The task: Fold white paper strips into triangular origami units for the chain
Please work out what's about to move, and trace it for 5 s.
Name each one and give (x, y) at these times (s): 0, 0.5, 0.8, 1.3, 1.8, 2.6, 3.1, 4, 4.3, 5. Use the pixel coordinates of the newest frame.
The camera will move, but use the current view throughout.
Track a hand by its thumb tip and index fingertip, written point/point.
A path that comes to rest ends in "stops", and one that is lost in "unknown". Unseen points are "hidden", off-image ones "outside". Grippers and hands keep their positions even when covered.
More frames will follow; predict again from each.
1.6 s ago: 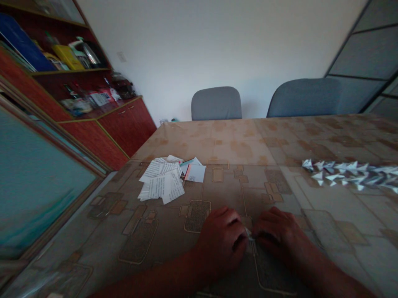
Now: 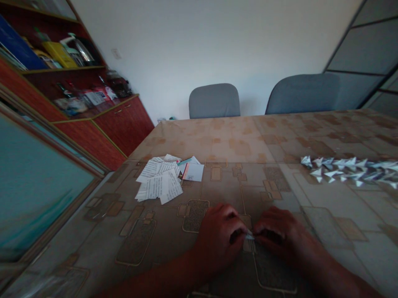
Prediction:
small folded white paper piece: (249, 235) (247, 235) (246, 237) (245, 233) (245, 233) (241, 232) (242, 232) (244, 221) (245, 215) (250, 220)
left hand: (242, 236)/(247, 233) (245, 240)/(245, 231) (242, 242)/(243, 235) (241, 238)/(241, 237) (238, 234)/(239, 231) (241, 237)/(237, 241) (237, 238)/(239, 239) (246, 234)/(243, 226) (243, 219)/(240, 225) (248, 225)/(246, 233)
right hand: (259, 234)/(257, 240) (259, 235)/(253, 241) (254, 238)/(252, 245) (254, 240)/(252, 245) (256, 236)/(254, 240) (255, 235)/(250, 240) (251, 230)/(245, 231) (247, 217)/(250, 223) (249, 214)/(252, 221) (247, 220)/(248, 225)

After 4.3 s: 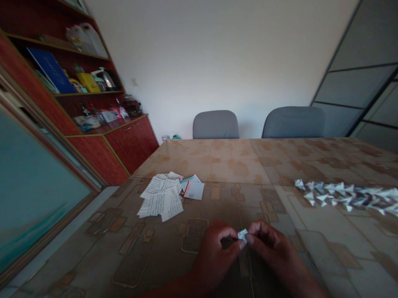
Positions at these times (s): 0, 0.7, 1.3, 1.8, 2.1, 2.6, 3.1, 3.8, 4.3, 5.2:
small folded white paper piece: (243, 236) (247, 242) (248, 243) (248, 241) (245, 234) (243, 236) (241, 242) (242, 246) stops
left hand: (240, 241)/(238, 247) (245, 247)/(244, 257) (245, 243)/(245, 248) (246, 247)/(247, 250) (240, 240)/(241, 252) (240, 241)/(240, 253) (239, 242)/(238, 248) (241, 243)/(241, 248) (242, 241)/(239, 246) (238, 244)/(242, 248)
right hand: (246, 235)/(249, 242) (244, 242)/(245, 247) (247, 238)/(249, 249) (247, 235)/(250, 248) (243, 240)/(245, 250) (246, 236)/(247, 248) (245, 242)/(246, 248) (248, 243)/(245, 251) (249, 249)/(236, 243) (246, 242)/(248, 252)

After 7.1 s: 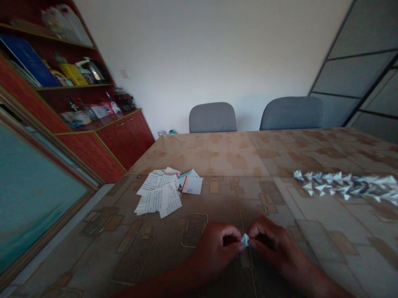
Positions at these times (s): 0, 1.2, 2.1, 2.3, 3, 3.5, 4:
small folded white paper piece: (245, 240) (242, 239) (247, 238) (244, 234) (243, 236) (242, 229) (244, 227)
left hand: (243, 247)/(245, 251) (244, 244)/(241, 249) (242, 241)/(241, 247) (243, 237)/(239, 245) (240, 238)/(241, 246) (238, 229)/(238, 239) (242, 236)/(241, 241)
right hand: (248, 238)/(253, 247) (246, 239)/(250, 248) (249, 233)/(251, 244) (247, 235)/(250, 252) (248, 235)/(249, 248) (249, 230)/(249, 236) (250, 225)/(249, 234)

